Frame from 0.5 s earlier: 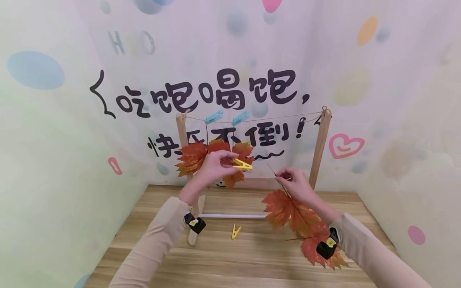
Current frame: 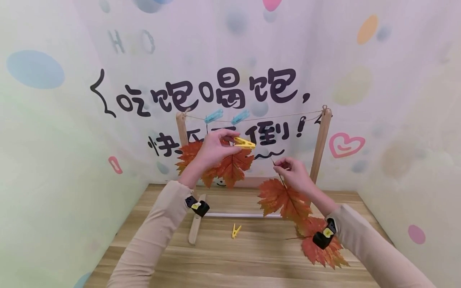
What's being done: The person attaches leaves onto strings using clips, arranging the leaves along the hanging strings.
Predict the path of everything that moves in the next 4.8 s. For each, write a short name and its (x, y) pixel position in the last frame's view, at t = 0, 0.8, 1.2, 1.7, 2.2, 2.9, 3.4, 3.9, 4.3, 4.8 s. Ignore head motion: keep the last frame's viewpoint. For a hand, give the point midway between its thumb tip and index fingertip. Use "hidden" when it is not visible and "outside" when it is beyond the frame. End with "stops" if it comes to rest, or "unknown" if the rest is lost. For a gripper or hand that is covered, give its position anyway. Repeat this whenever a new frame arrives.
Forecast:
yellow clothespin: (245, 144) (247, 113) (250, 107) (255, 107) (257, 110) (259, 113) stops
orange-red maple leaf: (284, 199) (272, 183) (268, 173) (267, 169) (267, 167) stops
left hand: (240, 142) (242, 111) (245, 105) (251, 104) (253, 107) stops
right hand: (273, 167) (268, 147) (266, 138) (265, 135) stops

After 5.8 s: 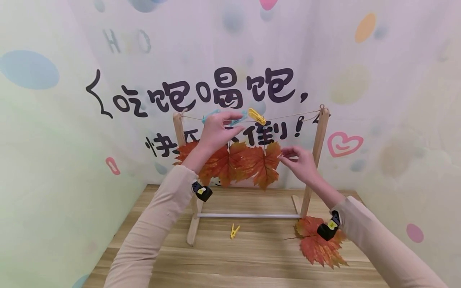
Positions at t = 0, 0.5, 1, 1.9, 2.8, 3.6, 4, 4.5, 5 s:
orange-red maple leaf: (319, 243) (319, 243) (319, 243) (321, 238) (324, 242) (312, 253) (307, 240) (307, 239) (310, 237)
left hand: (242, 122) (239, 144) (236, 171) (237, 207) (233, 226) stops
right hand: (280, 155) (286, 175) (290, 200) (283, 235) (287, 239) (283, 227) (283, 218) (282, 216) (285, 214)

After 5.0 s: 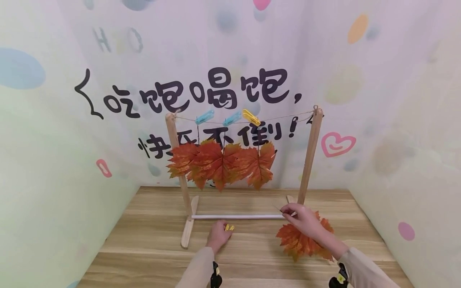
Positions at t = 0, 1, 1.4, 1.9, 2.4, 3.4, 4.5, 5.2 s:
yellow clothespin: (229, 228) (246, 215) (251, 205) (251, 180) (260, 153) (270, 112) (276, 108) (278, 111)
orange-red maple leaf: (305, 238) (304, 227) (304, 224) (304, 220) (306, 204) (297, 184) (289, 168) (286, 166)
left hand: (229, 228) (247, 216) (252, 204) (251, 179) (258, 153) (266, 109) (271, 108) (271, 110)
right hand: (280, 214) (281, 201) (283, 196) (284, 188) (288, 173) (288, 148) (287, 130) (287, 127)

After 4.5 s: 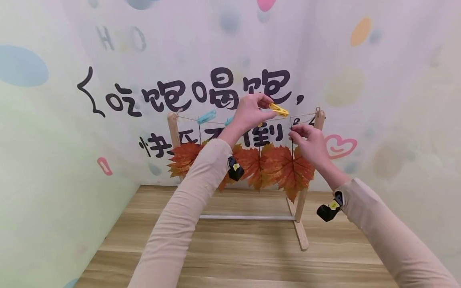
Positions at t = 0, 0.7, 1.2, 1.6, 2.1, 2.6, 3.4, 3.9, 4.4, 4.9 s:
left hand: (273, 109) (274, 111) (275, 109) (277, 110) (277, 108) (279, 110) (279, 111) (278, 110) (275, 111) (265, 135)
right hand: (288, 131) (289, 128) (289, 129) (288, 129) (289, 129) (290, 130) (289, 129) (290, 131) (296, 137) (297, 150)

